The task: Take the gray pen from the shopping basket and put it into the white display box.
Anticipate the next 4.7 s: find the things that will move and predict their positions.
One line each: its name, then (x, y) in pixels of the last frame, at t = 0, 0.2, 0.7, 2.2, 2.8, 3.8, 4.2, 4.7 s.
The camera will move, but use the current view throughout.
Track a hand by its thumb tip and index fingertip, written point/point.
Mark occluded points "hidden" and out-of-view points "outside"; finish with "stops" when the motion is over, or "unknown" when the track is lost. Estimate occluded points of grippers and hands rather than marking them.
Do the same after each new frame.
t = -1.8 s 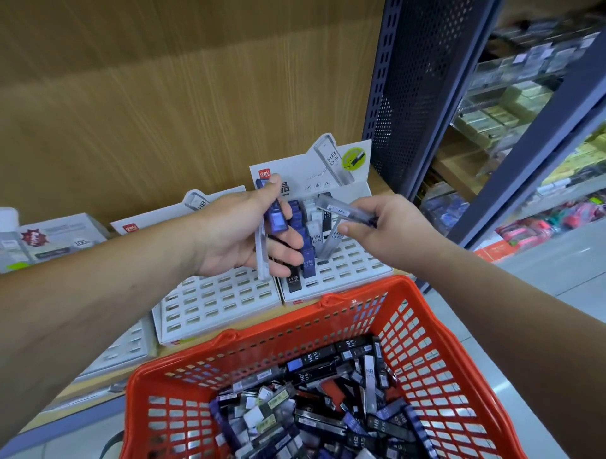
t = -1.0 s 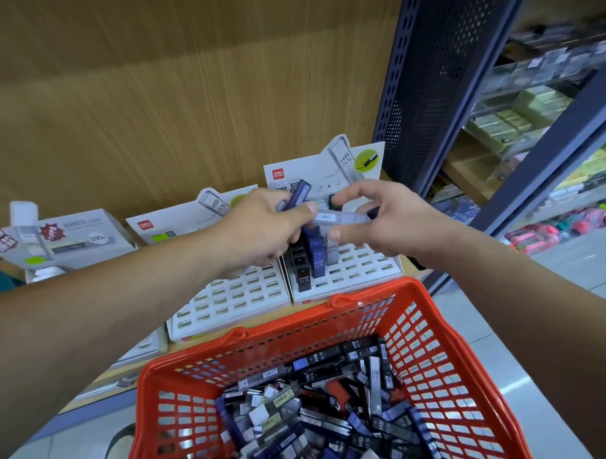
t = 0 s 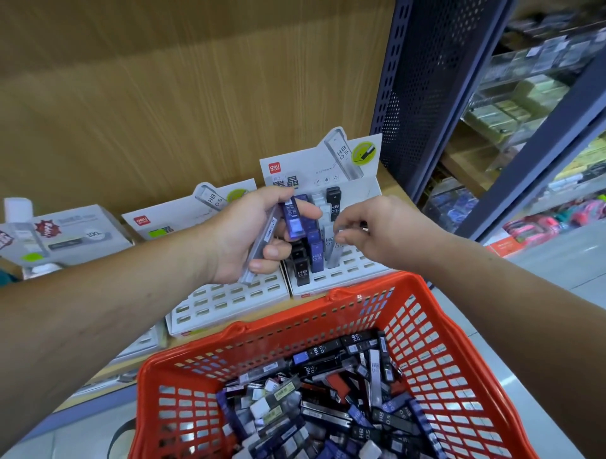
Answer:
gray lead refill case: (261, 244) (260, 241) (258, 244) (181, 252) (322, 220) (338, 262) (338, 258) hidden
blue lead refill case: (292, 218) (291, 214) (293, 221) (227, 215) (375, 213) (386, 220) (343, 193) (219, 261)
dark navy lead refill case: hidden hidden hidden (321, 249) hidden (442, 265) (408, 242) hidden
left hand: (292, 194)/(318, 219) (287, 193)/(318, 214) (292, 196)/(314, 225) (172, 239)/(183, 260) (302, 196)/(299, 210) (335, 249)/(342, 244) (329, 249)/(334, 241) (201, 299)/(201, 289)
right hand: (339, 233)/(339, 237) (329, 233)/(325, 237) (325, 241)/(330, 241) (245, 190)/(257, 197) (375, 189)/(377, 197) (384, 200)/(383, 201) (347, 171)/(349, 169) (231, 255)/(226, 247)

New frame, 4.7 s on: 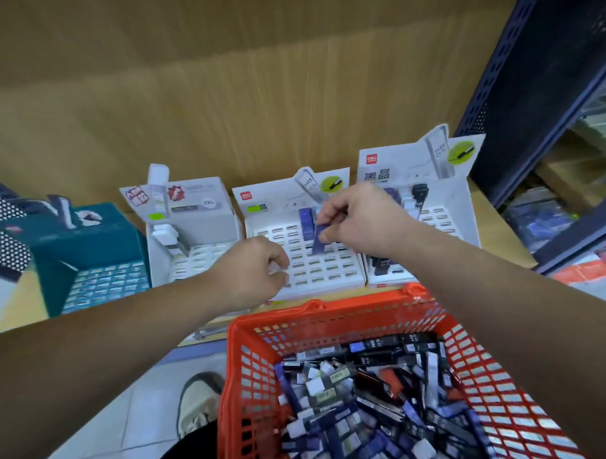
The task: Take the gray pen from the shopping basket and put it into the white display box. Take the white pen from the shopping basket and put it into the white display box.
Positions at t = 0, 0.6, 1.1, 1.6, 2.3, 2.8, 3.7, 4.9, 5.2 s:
blue lead refill case: (320, 238) (308, 237) stops
dark navy lead refill case: hidden hidden (311, 213) (130, 244) (103, 247) (130, 251) (120, 250) (131, 247) (130, 243)
left hand: (287, 274)/(286, 265) (286, 277)/(288, 268) (280, 259)/(280, 255) (85, 256)/(93, 264) (109, 313)/(118, 296) (118, 310)/(123, 297) (117, 306)/(126, 291) (119, 306)/(124, 289) (108, 298)/(112, 275)
right hand: (322, 237)/(320, 228) (307, 234)/(307, 231) (294, 155)/(277, 164) (139, 207)/(157, 202) (99, 233)/(95, 238) (127, 241)/(123, 241) (108, 240)/(106, 241) (125, 234)/(119, 228) (118, 242)/(118, 220)

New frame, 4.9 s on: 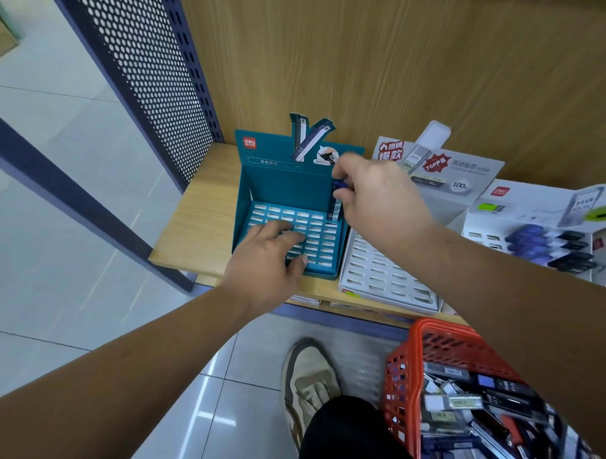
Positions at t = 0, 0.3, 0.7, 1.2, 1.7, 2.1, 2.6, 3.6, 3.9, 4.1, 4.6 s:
bunch of lead refill cases: hidden hidden hidden hidden hidden hidden (456, 440) outside outside outside outside
white-capped lead refill case: hidden hidden hidden hidden hidden hidden hidden hidden (513, 429) (524, 433) (461, 412)
left hand: (302, 256)/(298, 238) (313, 250)/(312, 223) (527, 381)/(505, 360) outside/(472, 403) outside/(460, 414) outside/(452, 416) (456, 458)/(445, 432) outside outside outside outside
right hand: (345, 187)/(340, 177) (365, 199)/(367, 172) outside outside/(541, 430) outside/(497, 408) outside/(505, 413) outside/(494, 396) (499, 442)/(492, 418) outside outside/(512, 452) (437, 435)/(460, 431)

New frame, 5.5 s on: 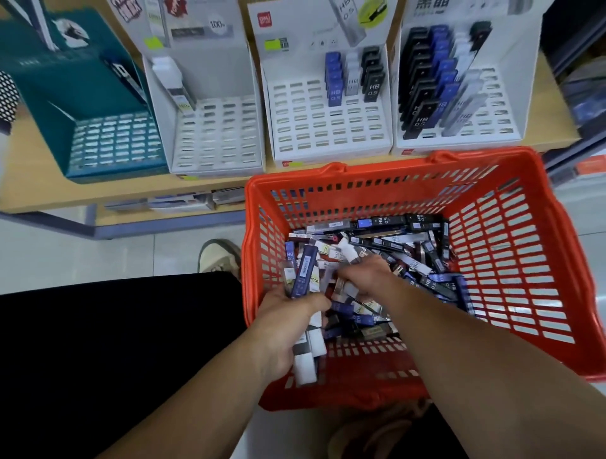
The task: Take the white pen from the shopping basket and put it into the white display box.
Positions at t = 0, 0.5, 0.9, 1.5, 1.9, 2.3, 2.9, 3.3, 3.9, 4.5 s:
bunch of lead refill cases: (305, 310) (307, 274) (294, 194) (172, 66) (90, 64) (90, 123) (117, 135) (108, 131) (106, 119) (108, 137)
white-capped lead refill case: hidden (375, 267) (454, 151) (290, 100) (171, 51) (154, 67) (159, 88) (161, 92) (154, 84) (154, 84)
white-capped lead refill case: (348, 253) (386, 214) outside outside outside (135, 6) (130, 61) (130, 60) (157, 45) (156, 77)
left hand: (329, 305)/(325, 292) (350, 270)/(342, 261) (362, 207)/(359, 198) (228, 55)/(224, 45) (120, 42)/(124, 41) (116, 109)/(112, 108) (142, 122)/(137, 115) (133, 116)/(124, 108) (137, 105)/(128, 96) (138, 129)/(132, 119)
right hand: (336, 271)/(351, 274) (358, 231)/(354, 233) (425, 13)/(416, 63) (257, 61)/(251, 91) (201, 35)/(216, 50) (168, 51)/(170, 55) (181, 83)/(171, 85) (165, 80)/(160, 70) (167, 30)/(151, 52) (183, 86)/(174, 78)

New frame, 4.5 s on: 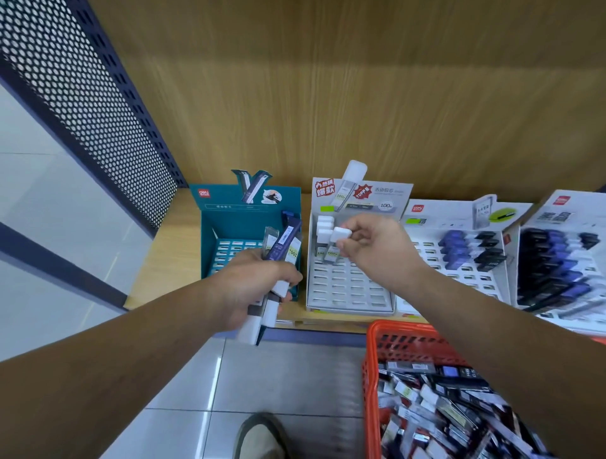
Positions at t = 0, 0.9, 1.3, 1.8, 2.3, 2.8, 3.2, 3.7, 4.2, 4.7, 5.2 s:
bunch of lead refill cases: (273, 276) (287, 275) (289, 266) (283, 253) (261, 257) (263, 256) (268, 251) (272, 215) (258, 208) (277, 251) (277, 257)
white-capped lead refill case: hidden (305, 260) (381, 258) (349, 264) (333, 252) (330, 253) (326, 253) (325, 253) (324, 254) (323, 254) hidden
white-capped lead refill case: hidden hidden hidden hidden hidden hidden hidden (293, 273) (329, 267) (345, 256) (328, 270)
left hand: (303, 276)/(292, 262) (321, 278)/(318, 272) (332, 246)/(327, 251) (320, 242)/(309, 236) (292, 236)/(287, 239) (293, 234)/(287, 236) (297, 227)/(294, 231) (301, 203)/(294, 207) (285, 209)/(276, 209) (304, 234)/(299, 238) (305, 239)/(298, 244)
right hand: (339, 242)/(341, 240) (341, 232)/(333, 221) (370, 227)/(359, 224) (350, 261)/(349, 259) (343, 250)/(329, 244) (339, 248)/(330, 242) (333, 246)/(333, 239) (289, 265)/(312, 285) (348, 280)/(363, 276) (352, 253)/(359, 253) (333, 263)/(330, 265)

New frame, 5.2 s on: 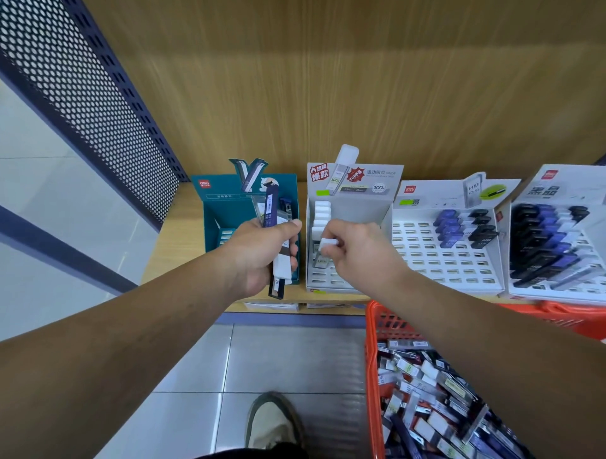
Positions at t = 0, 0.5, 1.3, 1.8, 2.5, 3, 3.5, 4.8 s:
bunch of lead refill cases: (276, 241) (273, 241) (276, 239) (292, 235) (281, 255) (259, 250) (266, 245) (280, 237)
white-capped lead refill case: hidden hidden (285, 246) (315, 248) (332, 225) (335, 242) (324, 251) hidden
left hand: (302, 223)/(296, 228) (299, 224)/(292, 227) (306, 206)/(300, 225) (347, 189)/(321, 221) (319, 221)/(315, 240) (296, 236)/(288, 241) (291, 219)/(296, 239) (313, 249)/(305, 251)
right hand: (330, 245)/(327, 247) (328, 243)/(325, 244) (322, 235)/(321, 234) (309, 274)/(324, 244) (335, 215)/(335, 209) (347, 239)/(343, 223) (331, 249)/(318, 242) (329, 280)/(330, 268)

